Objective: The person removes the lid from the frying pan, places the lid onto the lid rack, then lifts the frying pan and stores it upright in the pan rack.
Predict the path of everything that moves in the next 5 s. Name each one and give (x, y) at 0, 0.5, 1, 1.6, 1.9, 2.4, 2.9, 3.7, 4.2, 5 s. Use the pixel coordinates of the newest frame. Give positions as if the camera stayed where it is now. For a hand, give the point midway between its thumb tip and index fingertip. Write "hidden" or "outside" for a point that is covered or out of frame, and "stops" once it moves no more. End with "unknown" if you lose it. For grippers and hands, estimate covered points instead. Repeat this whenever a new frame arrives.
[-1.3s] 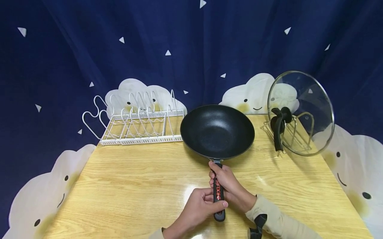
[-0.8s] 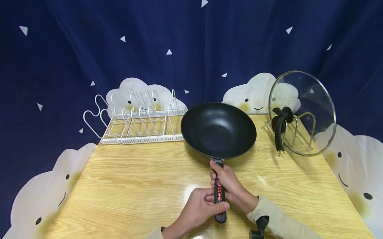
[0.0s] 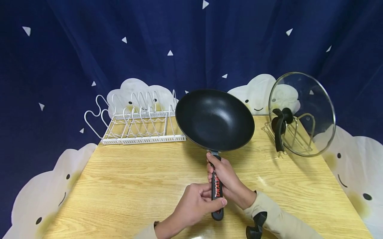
black frying pan: (215, 123) (211, 117) (207, 110) (204, 103) (201, 99) (196, 91) (189, 85) (178, 79) (172, 73) (160, 62)
left hand: (224, 202) (218, 199) (218, 193) (211, 189) (207, 187) (202, 180) (196, 175) (188, 169) (186, 166) (178, 160)
right hand: (209, 158) (205, 152) (203, 148) (200, 141) (198, 139) (192, 133) (187, 129) (180, 124) (176, 121) (168, 114)

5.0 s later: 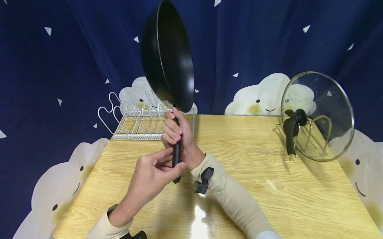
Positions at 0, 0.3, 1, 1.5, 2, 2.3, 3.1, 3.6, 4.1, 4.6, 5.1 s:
black frying pan: (169, 61) (165, 58) (165, 56) (164, 60) (165, 67) (166, 71) (169, 81) (171, 84) (172, 88) (173, 91) (174, 93)
left hand: (184, 158) (180, 156) (176, 154) (174, 153) (174, 154) (174, 153) (174, 153) stops
right hand: (175, 113) (173, 110) (173, 109) (172, 110) (172, 112) (172, 113) (174, 115) (175, 116) (176, 118) (177, 120) (178, 121)

